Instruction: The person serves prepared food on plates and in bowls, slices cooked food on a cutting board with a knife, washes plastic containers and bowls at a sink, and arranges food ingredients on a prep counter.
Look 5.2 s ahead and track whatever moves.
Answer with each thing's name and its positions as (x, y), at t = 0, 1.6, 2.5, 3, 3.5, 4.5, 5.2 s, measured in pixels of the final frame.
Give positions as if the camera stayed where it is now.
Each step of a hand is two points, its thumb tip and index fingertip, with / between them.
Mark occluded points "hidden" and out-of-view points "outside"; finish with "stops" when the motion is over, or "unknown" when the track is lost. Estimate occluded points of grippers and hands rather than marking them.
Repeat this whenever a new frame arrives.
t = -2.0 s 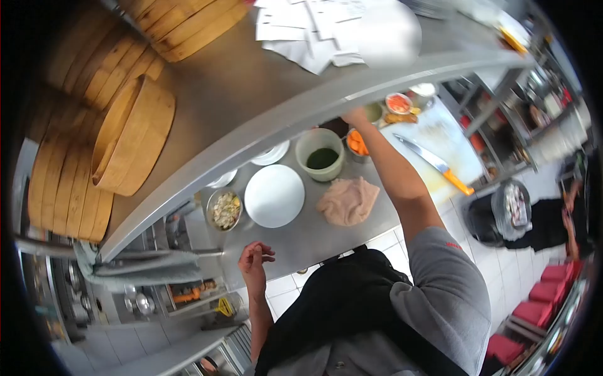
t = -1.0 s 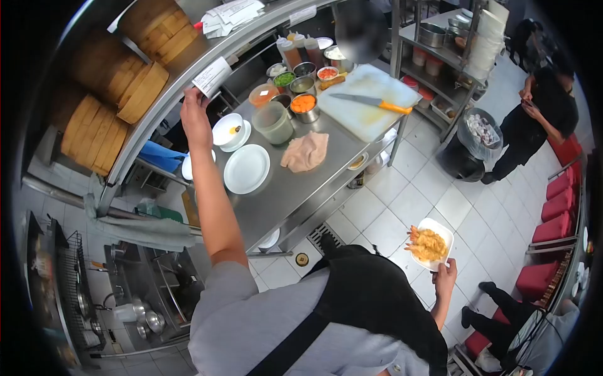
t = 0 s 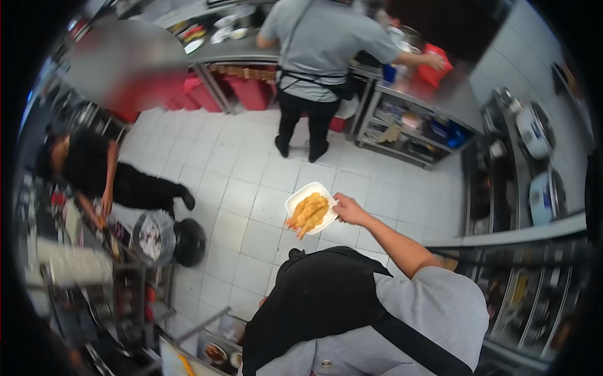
white plate of fried shrimp: (311, 209) (449, 98) hidden hidden hidden hidden hidden
left hand: (278, 302)/(276, 302) (322, 233)/(320, 238) (377, 336)/(383, 331) (323, 370)/(324, 365) (326, 347)/(330, 344) (354, 371)/(359, 369) (350, 367)/(352, 366)
right hand: (333, 206)/(332, 203) (392, 169)/(392, 167) (311, 315)/(308, 316) outside unknown

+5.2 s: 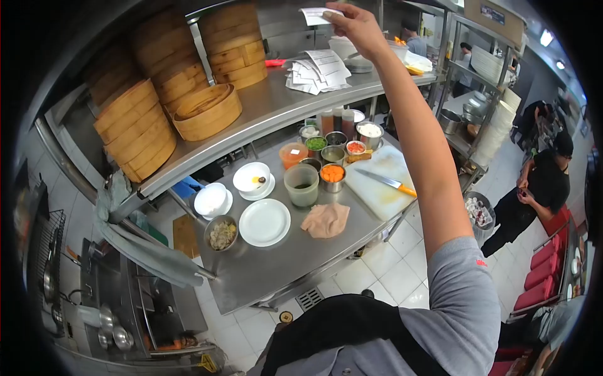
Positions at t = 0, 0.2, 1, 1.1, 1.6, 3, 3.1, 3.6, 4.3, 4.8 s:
white paper order ticket: (319, 16) (320, 60) (315, 64) (315, 64) (315, 64) (315, 64) (315, 64) hidden hidden hidden
chef's knife with orange handle: (386, 181) (386, 181) (386, 181) (389, 180) (393, 179) (421, 193) (420, 190) (402, 178) (402, 187) (395, 180)
golden fried roll: (358, 158) (358, 158) (358, 158) (358, 158) (358, 158) (358, 158) (358, 158) (380, 187) (385, 190) (386, 189)
left hand: (294, 322)/(290, 322) (293, 323)/(289, 320) (309, 213)/(310, 194) (331, 173)/(327, 151) (394, 156)/(392, 147) (374, 190)/(371, 180) (371, 191)/(367, 182) (384, 183)/(386, 176) (391, 184)/(391, 180) (391, 182)/(390, 179)
right hand: (331, 17)/(326, 11) (320, 61)/(319, 49) (401, 181)/(404, 171) (397, 191)/(400, 180) (408, 192)/(406, 182) (431, 212)/(432, 204) (430, 209)/(429, 206) (409, 191)/(414, 191) (414, 200)/(416, 197) (407, 191)/(409, 190)

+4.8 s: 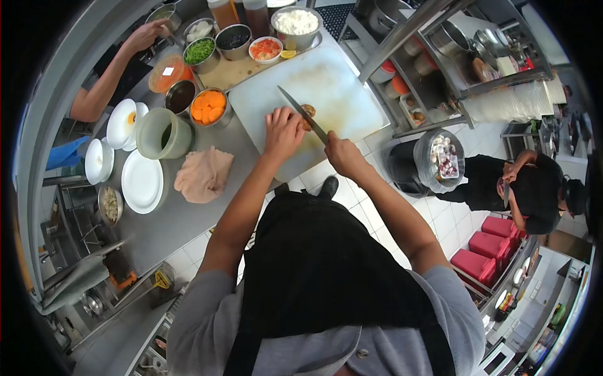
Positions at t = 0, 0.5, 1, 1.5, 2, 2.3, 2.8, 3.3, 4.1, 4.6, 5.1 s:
chef's knife with orange handle: (311, 122) (318, 138) (301, 117) (306, 130) (296, 115) (289, 113) (305, 137) (301, 133) (301, 122) (289, 120) (290, 112)
golden fried roll: (301, 122) (301, 124) (303, 120) (301, 118) (298, 118) (296, 117) (295, 116) (293, 114) (292, 120) stops
left hand: (300, 125)/(299, 121) (297, 127)/(297, 122) (297, 127)/(296, 122) (290, 125)/(289, 121) (289, 124)/(289, 119) (282, 124)/(281, 119) (283, 124)/(283, 119) (276, 121)/(277, 113) (274, 130)/(277, 119) stops
right hand: (328, 145)/(333, 142) (337, 168)/(343, 162) (316, 140)/(322, 135) (324, 158)/(329, 152) (312, 139)/(317, 132) (306, 138)/(311, 131) (323, 164)/(328, 158) (320, 160)/(325, 155) (320, 154)/(327, 151) (304, 143)/(310, 139) (307, 140)/(314, 135)

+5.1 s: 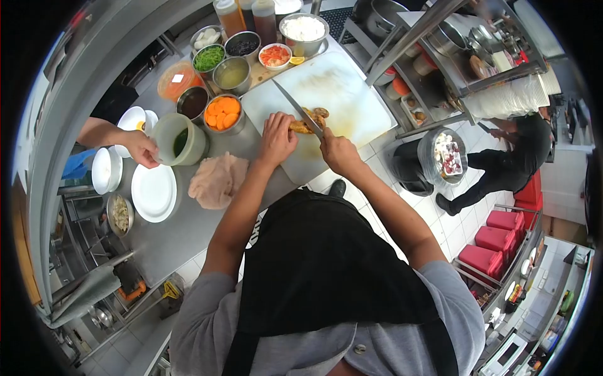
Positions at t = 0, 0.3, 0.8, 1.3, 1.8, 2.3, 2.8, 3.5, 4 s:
chef's knife with orange handle: (305, 116) (308, 126) (319, 130) (324, 104) (323, 130) (299, 116) (325, 147) (338, 130) (349, 156)
left hand: (292, 131)/(293, 121) (296, 129)/(297, 117) (288, 127)/(291, 116) (291, 130)/(293, 122) (291, 129)/(289, 123) (295, 126)/(292, 121) (295, 125)/(293, 121) (291, 122)/(293, 106) (302, 115)/(303, 110)
right hand: (323, 142)/(329, 138) (325, 149)/(328, 143) (338, 153)/(342, 149) (342, 139)/(350, 138) (340, 159)/(346, 156) (317, 140)/(322, 132) (348, 173)/(349, 168) (350, 157)/(355, 156) (359, 181)/(363, 181)

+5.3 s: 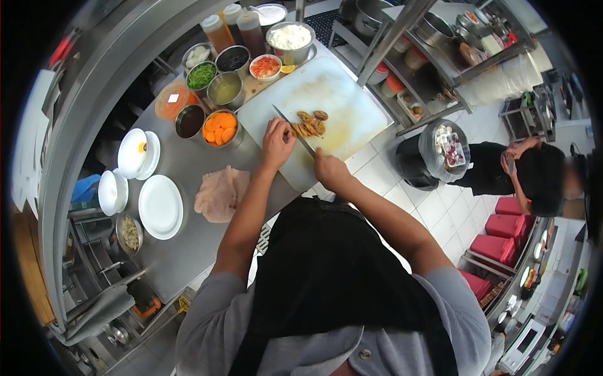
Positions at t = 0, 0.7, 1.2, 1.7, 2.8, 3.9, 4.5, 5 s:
chef's knife with orange handle: (302, 141) (336, 102) stops
pink cloth: (221, 194) (221, 194) (221, 194) (221, 194) (221, 194) (201, 207) (206, 212) (206, 212)
left hand: (290, 134)/(288, 130) (298, 119)/(293, 107) (408, 24)/(393, 12) (394, 14)/(389, 18) (387, 21)/(384, 26) (208, 217)/(196, 216) (293, 129)/(296, 113) (300, 118)/(301, 115)
right hand: (319, 165)/(323, 159) (354, 117)/(352, 108) unknown

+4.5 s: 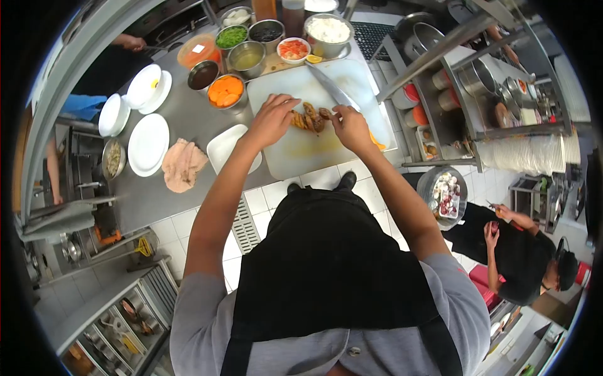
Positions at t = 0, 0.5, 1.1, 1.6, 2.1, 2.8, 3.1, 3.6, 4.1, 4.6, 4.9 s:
golden fried roll: (309, 118) (315, 121) (317, 125) (313, 124) (315, 124) (317, 125) (319, 127) (308, 124) (303, 124) (280, 135) (237, 156)
left hand: (290, 116)/(299, 101) (304, 108)/(307, 106) (310, 113)/(318, 113) (310, 115)/(314, 114) (307, 118)/(314, 118) (307, 123)/(316, 120) (306, 125)/(318, 121) (289, 129)/(305, 111) (290, 130)/(300, 115) (269, 147)/(269, 134) (238, 171)/(231, 163)
right hand: (333, 118)/(335, 114) (328, 123)/(334, 112) (340, 135)/(348, 121) (321, 129)/(326, 122) (324, 122)/(332, 117) (321, 127)/(326, 123) (342, 134)/(344, 125) (319, 138)/(324, 125) (313, 135)/(318, 122) (294, 138)/(289, 125) (248, 151)/(238, 145)

